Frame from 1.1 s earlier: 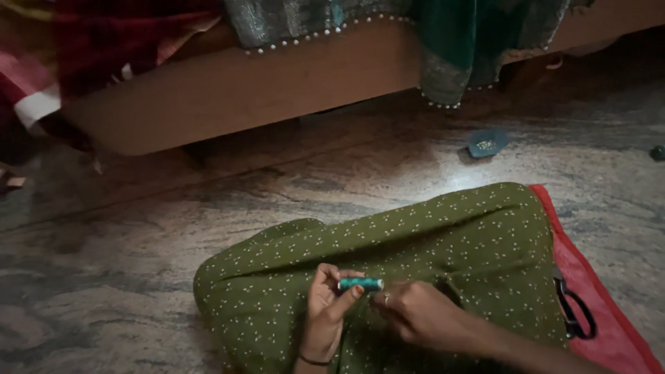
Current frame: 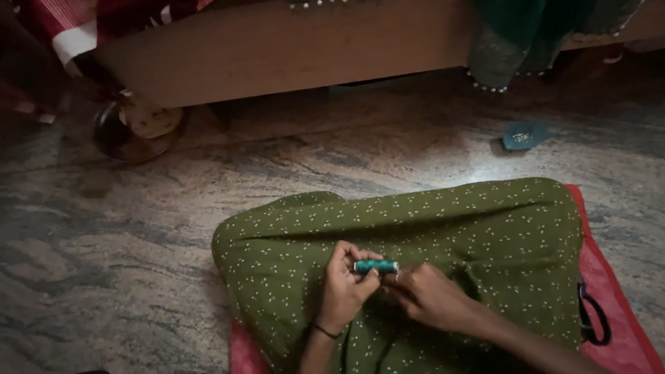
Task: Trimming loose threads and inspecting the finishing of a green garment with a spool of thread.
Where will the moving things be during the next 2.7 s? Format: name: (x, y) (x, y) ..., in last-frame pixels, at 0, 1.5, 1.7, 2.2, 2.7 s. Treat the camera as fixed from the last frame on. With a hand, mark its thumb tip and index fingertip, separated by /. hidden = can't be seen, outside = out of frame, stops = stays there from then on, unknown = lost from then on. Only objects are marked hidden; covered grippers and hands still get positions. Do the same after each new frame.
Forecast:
teal thread spool: (376, 267) (390, 254) (389, 285) (384, 300) (384, 300)
left hand: (376, 272)/(360, 257) (388, 264)/(375, 259) (387, 286)/(382, 274) (473, 251)/(467, 209) (469, 237)/(464, 207)
right hand: (393, 295)/(387, 287) (410, 271)/(404, 264) (423, 241)/(416, 240) (481, 151)/(428, 151) (471, 153)/(427, 150)

